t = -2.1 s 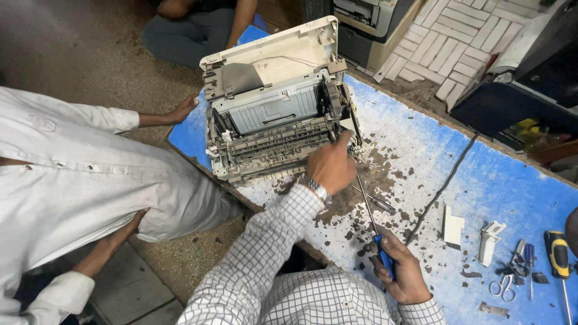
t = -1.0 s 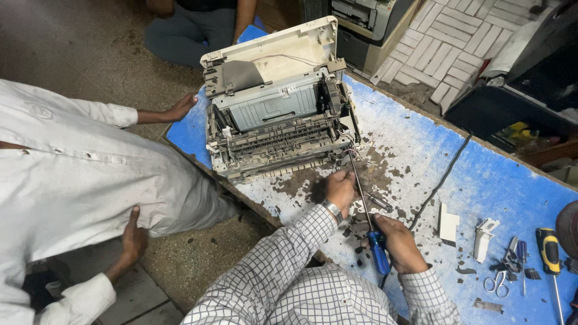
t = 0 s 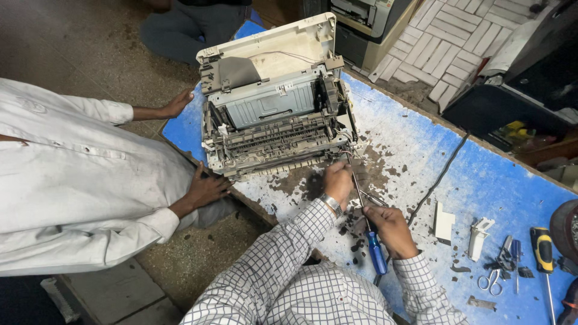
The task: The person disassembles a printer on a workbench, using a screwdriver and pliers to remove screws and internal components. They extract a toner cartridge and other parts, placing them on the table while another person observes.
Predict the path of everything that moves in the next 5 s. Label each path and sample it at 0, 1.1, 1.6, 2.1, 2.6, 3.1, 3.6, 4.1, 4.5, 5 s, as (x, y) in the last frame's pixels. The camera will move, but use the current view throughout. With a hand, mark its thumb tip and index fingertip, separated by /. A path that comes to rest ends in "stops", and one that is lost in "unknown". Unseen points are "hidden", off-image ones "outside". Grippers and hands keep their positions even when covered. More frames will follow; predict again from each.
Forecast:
long blue-handled screwdriver: (366, 217) (432, 263) (414, 222) (453, 205) (436, 162) (423, 163) (426, 158) stops
opened beige laser printer: (273, 101) (273, 101) (274, 101) (274, 103) (281, 97) (282, 94) stops
left hand: (351, 167)/(359, 161) (367, 200)/(371, 192) (339, 152)/(351, 133) (322, 167)/(331, 165) (336, 166)/(331, 163) (337, 161)/(333, 161) (339, 161)/(335, 158) (340, 162)/(334, 158) (342, 162)/(336, 159) (343, 166)/(334, 158)
right hand: (365, 210)/(359, 215) (431, 263)/(426, 251) (410, 252)/(417, 234) (484, 238)/(494, 227) (495, 159)/(509, 158) (481, 156)/(491, 156) (480, 147)/(488, 148) (487, 145)/(488, 149) (490, 139)/(491, 145) (487, 139)/(491, 144)

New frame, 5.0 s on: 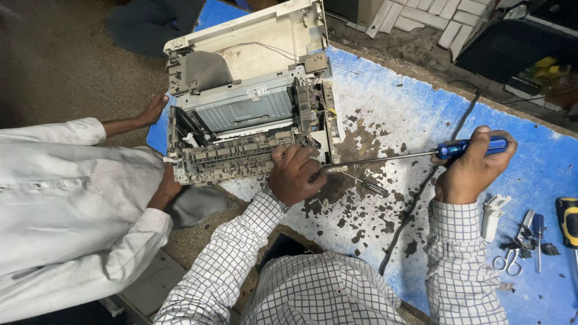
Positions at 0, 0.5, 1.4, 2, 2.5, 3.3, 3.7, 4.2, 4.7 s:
long blue-handled screwdriver: (418, 154) (417, 158) (411, 155) (411, 152) (417, 155) (421, 149) (429, 174) (479, 246) (455, 265)
left hand: (326, 175)/(315, 168) (325, 174)/(316, 168) (318, 177)/(318, 168) (319, 180)/(318, 161) (337, 216)/(333, 204) (314, 191)/(331, 191) (322, 187)/(334, 188) (383, 202)/(383, 195) (321, 228)/(323, 223)
right hand: (485, 127)/(491, 131) (479, 138)/(484, 142) (502, 146)/(480, 146) (403, 156)/(409, 142) (400, 154)/(403, 142) (395, 153)/(404, 139) (405, 180)/(418, 162) (470, 255)/(477, 247) (407, 254)/(414, 243)

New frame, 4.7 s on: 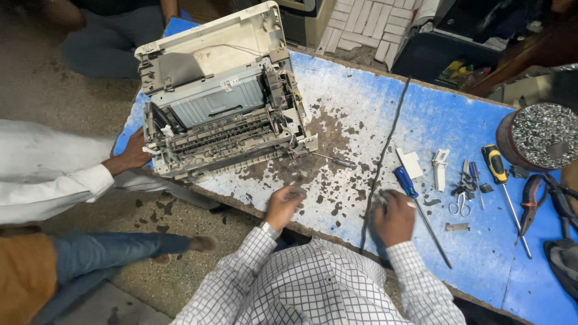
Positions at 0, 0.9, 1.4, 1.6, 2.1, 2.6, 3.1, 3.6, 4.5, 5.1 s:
opened beige laser printer: (219, 97) (219, 97) (208, 103) (208, 102) (199, 99) (185, 110) stops
left hand: (301, 198)/(302, 195) (226, 198)/(211, 178) (210, 161)/(214, 117) (209, 156)/(215, 117) (221, 140)/(216, 114) (181, 190)/(168, 182) (149, 172)/(152, 171) (151, 172)/(151, 173) (154, 148)/(152, 138) (166, 144)/(167, 138)
right hand: (378, 204)/(382, 194) (314, 186)/(318, 166) (289, 152)/(286, 133) (295, 148)/(291, 134) (293, 148)/(291, 132) (224, 174)/(205, 130) (207, 170)/(182, 131) (215, 171)/(187, 130) (215, 170)/(194, 125) (214, 170)/(197, 126)

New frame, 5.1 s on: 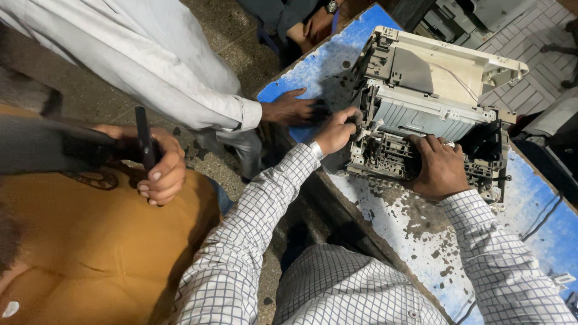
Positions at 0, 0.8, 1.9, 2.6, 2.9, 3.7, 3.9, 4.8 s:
opened beige laser printer: (432, 117) (433, 118) (435, 120) (439, 124) (448, 123) (466, 125) (463, 125) (446, 120)
left hand: (352, 129)/(356, 124) (361, 130)/(361, 127) (359, 132)/(358, 129) (341, 131)/(341, 128) (370, 210)/(370, 206) (444, 194)/(485, 155) (446, 188)/(492, 152) (450, 181)/(489, 152)
right hand: (402, 186)/(415, 137) (399, 185)/(415, 137) (401, 186)/(413, 136) (403, 191)/(415, 140) (388, 218)/(399, 187) (496, 281)/(501, 271) (502, 261)/(510, 251) (490, 209)/(512, 184)

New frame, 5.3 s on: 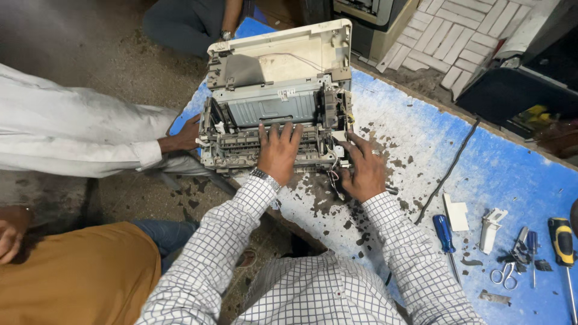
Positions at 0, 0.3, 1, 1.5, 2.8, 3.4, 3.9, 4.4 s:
small black-handled screwdriver: (390, 190) (390, 190) (376, 184) (340, 179) (330, 173) (369, 206) (367, 211) (378, 214)
black slotted plastic cover panel: hidden hidden (111, 222) (111, 222) (111, 222) (111, 222) (111, 222) (135, 219)
left hand: (285, 152)/(299, 121) (287, 152)/(300, 120) (307, 169)/(308, 167) (304, 153)/(309, 152) (300, 159)/(306, 162) (304, 162)/(287, 178) (271, 207)/(268, 202) (163, 207)/(168, 203)
right hand: (345, 169)/(344, 140) (342, 170)/(349, 140) (382, 201)/(386, 187) (339, 190)/(343, 183) (327, 173)/(327, 178) (360, 220)/(371, 203) (360, 213)/(371, 206) (368, 235)/(375, 224)

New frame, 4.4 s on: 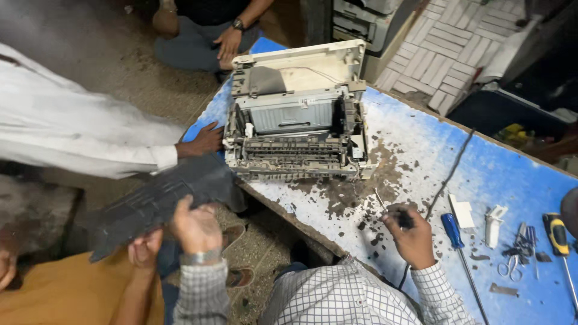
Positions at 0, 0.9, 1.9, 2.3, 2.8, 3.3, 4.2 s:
long dark fuser assembly: (296, 155) (291, 154) (293, 158) (293, 162) (309, 163) (310, 162) (319, 169)
left hand: (188, 196)/(191, 194) (289, 169)/(307, 129) (287, 178)/(306, 130) (285, 173)/(303, 128) (296, 172)/(307, 140) (299, 169)/(299, 134) (312, 166)/(312, 138)
right hand: (384, 219)/(389, 209) outside (521, 280)/(519, 278) (493, 253)/(493, 250) (320, 186)/(339, 139) (330, 169)/(342, 133) (343, 173)/(353, 141)

